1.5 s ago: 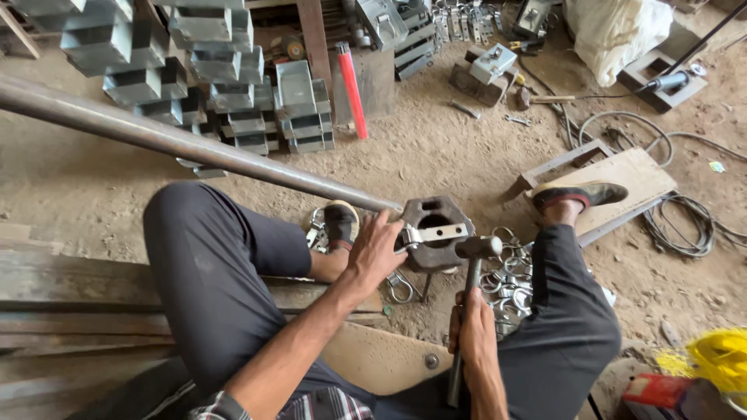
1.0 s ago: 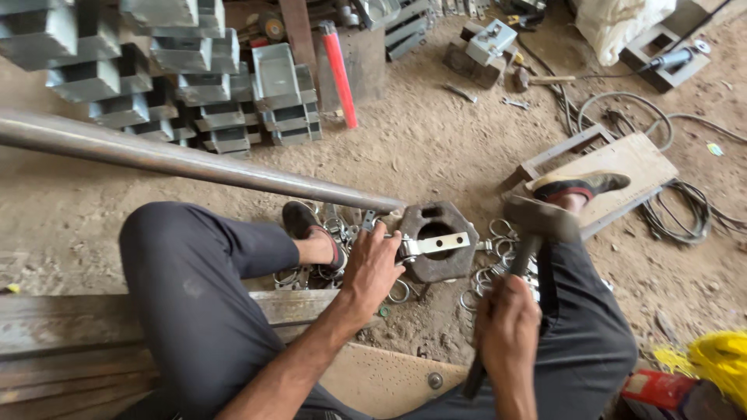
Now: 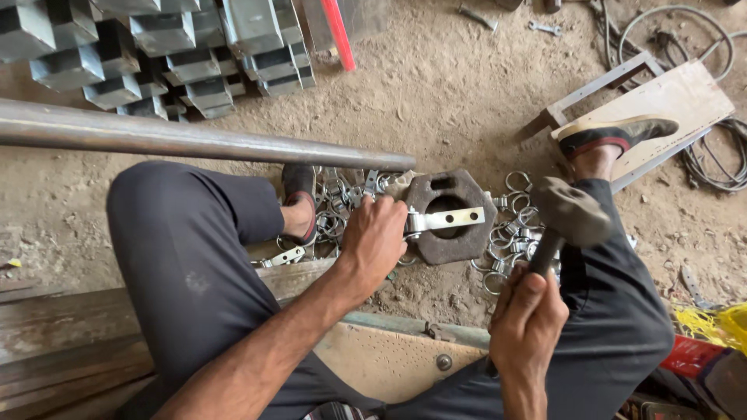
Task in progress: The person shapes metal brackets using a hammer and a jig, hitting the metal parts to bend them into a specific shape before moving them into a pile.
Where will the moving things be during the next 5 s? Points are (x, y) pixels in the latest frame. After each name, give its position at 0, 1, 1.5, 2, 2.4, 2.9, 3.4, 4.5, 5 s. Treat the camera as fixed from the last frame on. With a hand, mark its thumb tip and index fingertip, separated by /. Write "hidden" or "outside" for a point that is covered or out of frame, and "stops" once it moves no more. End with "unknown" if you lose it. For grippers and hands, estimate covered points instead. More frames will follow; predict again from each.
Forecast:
ball-peen hammer: (549, 247) (487, 244) (485, 244) (486, 243) (486, 245) (464, 249) (472, 245) (508, 244) (511, 241)
metal bracket with two holes and ring: (444, 219) (437, 220) (435, 221) (432, 221) (428, 226) (420, 224) (418, 235) (461, 201) (450, 204)
left hand: (398, 240)/(392, 219) (404, 248)/(394, 199) (417, 200)/(383, 164) (382, 183)/(382, 181) (378, 192)/(388, 196) (384, 195)/(362, 184) (432, 238)/(403, 239) (461, 214)/(437, 167) (439, 227)/(429, 170)
right hand: (537, 276)/(509, 285) (482, 253)/(474, 280) (480, 254)/(472, 281) (479, 255)/(472, 283) (479, 259)/(471, 286) (461, 264)/(459, 281) (470, 261)/(461, 283) (506, 259)/(485, 279) (509, 255)/(485, 276)

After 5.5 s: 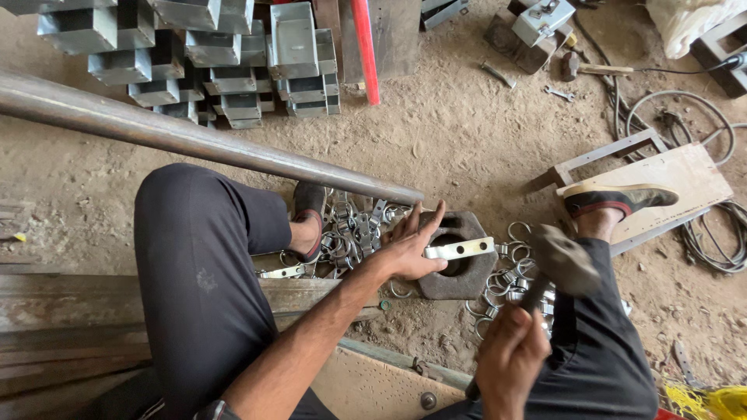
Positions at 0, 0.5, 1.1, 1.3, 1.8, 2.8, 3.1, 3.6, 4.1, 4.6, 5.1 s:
ball-peen hammer: (539, 292) (499, 278) (493, 280) (493, 278) (496, 282) (499, 272) (494, 274) (499, 287) (501, 299) (546, 287) (505, 292)
metal bracket with two holes and ring: (456, 250) (452, 248) (452, 248) (451, 247) (454, 256) (462, 249) (458, 251) (464, 258) (466, 257) (464, 258) (462, 269)
left hand: (447, 271)/(438, 205) (446, 268)/(436, 199) (445, 268)/(438, 203) (446, 268)/(438, 202) (453, 282)/(433, 221) (442, 314)/(439, 233) (440, 317)/(433, 234) (454, 327)/(443, 234) (453, 277)/(435, 237) (445, 282)/(436, 247) (449, 290)/(431, 227)
right hand: (519, 307)/(493, 318) (493, 295)/(475, 317) (484, 292)/(476, 321) (484, 292)/(476, 320) (486, 301)/(482, 309) (487, 283)/(487, 292) (481, 286)/(478, 299) (489, 295)/(500, 294) (498, 317)/(489, 338) (539, 311)/(513, 329) (501, 309)/(481, 329)

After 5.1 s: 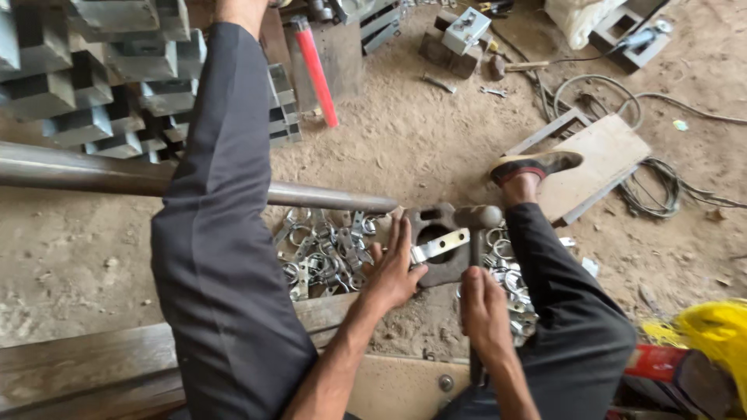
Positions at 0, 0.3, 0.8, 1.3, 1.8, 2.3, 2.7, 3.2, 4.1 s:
ball-peen hammer: (476, 254) (467, 270) (465, 268) (464, 270) (463, 271) (462, 272) (463, 270) (463, 270) (467, 257)
metal bracket with two holes and ring: (437, 246) (429, 249) (428, 248) (420, 249) (419, 246) (419, 247) (419, 247) (419, 247) (431, 236)
left hand: (429, 268)/(402, 216) (428, 269)/(403, 219) (427, 267)/(401, 218) (419, 246)/(368, 218) (418, 252)/(379, 249) (417, 251)/(384, 242) (416, 251)/(389, 248) (417, 251)/(388, 245) (428, 257)/(417, 220)
right hand: (476, 269)/(464, 292) (466, 281)/(456, 304) (462, 279)/(458, 304) (461, 278)/(458, 304) (457, 277)/(457, 300) (456, 280)/(456, 304) (456, 279)/(456, 302) (458, 279)/(459, 303) (461, 263)/(459, 290)

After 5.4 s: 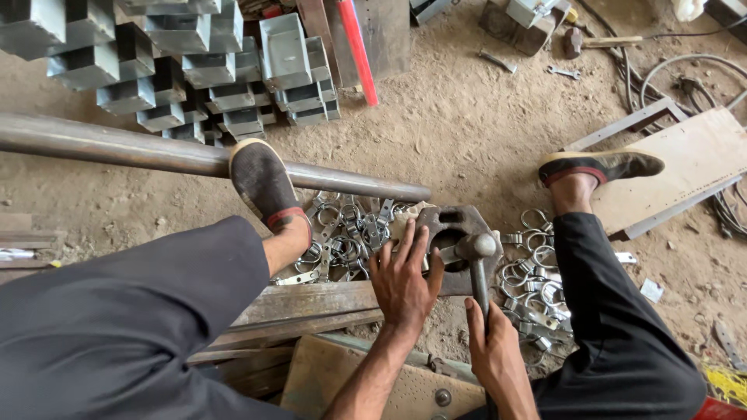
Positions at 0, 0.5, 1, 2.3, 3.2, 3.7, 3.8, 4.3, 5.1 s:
left hand: (438, 251)/(420, 229) (437, 255)/(421, 235) (437, 254)/(423, 233) (428, 253)/(402, 225) stops
right hand: (472, 304)/(472, 323) (474, 303)/(468, 323) (473, 304)/(467, 323) (485, 295)/(472, 321) (475, 293)/(465, 307) (469, 295)/(462, 305) (465, 297)/(461, 304) (456, 300)/(461, 298) (461, 306)/(460, 297)

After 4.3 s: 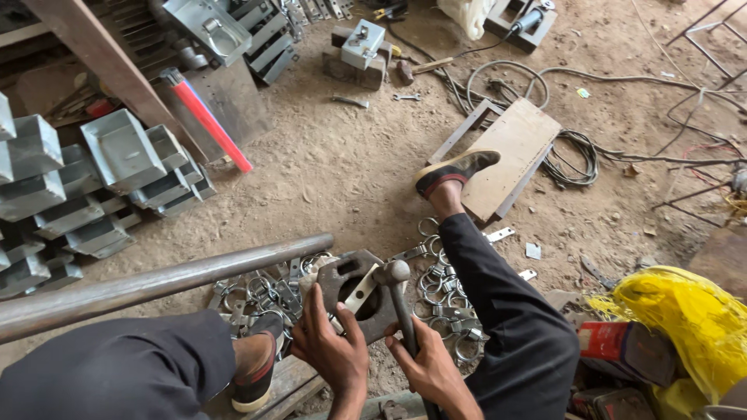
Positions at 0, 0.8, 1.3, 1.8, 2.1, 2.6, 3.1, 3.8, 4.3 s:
right hand: (387, 339)/(391, 333) (394, 342)/(391, 332) (395, 341)/(391, 335) (395, 340)/(392, 333) (397, 339)/(395, 331) (402, 338)/(400, 334) (402, 340)/(399, 334) (404, 343)/(401, 337) (401, 337)/(400, 334)

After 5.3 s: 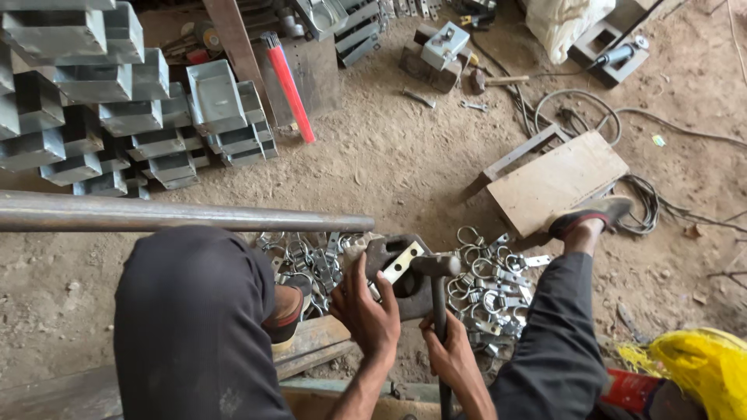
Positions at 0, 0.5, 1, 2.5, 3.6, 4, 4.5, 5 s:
ball-peen hammer: (439, 301) (442, 300) (443, 301) (427, 302) (473, 291) (464, 296) (460, 306) (456, 320)
right hand: (427, 329)/(427, 326) (429, 328)/(429, 326) (430, 326)/(428, 324) (428, 338)/(424, 330) (450, 319)/(449, 318) (444, 329)/(443, 325) (444, 339)/(443, 334) (442, 347)/(439, 342)

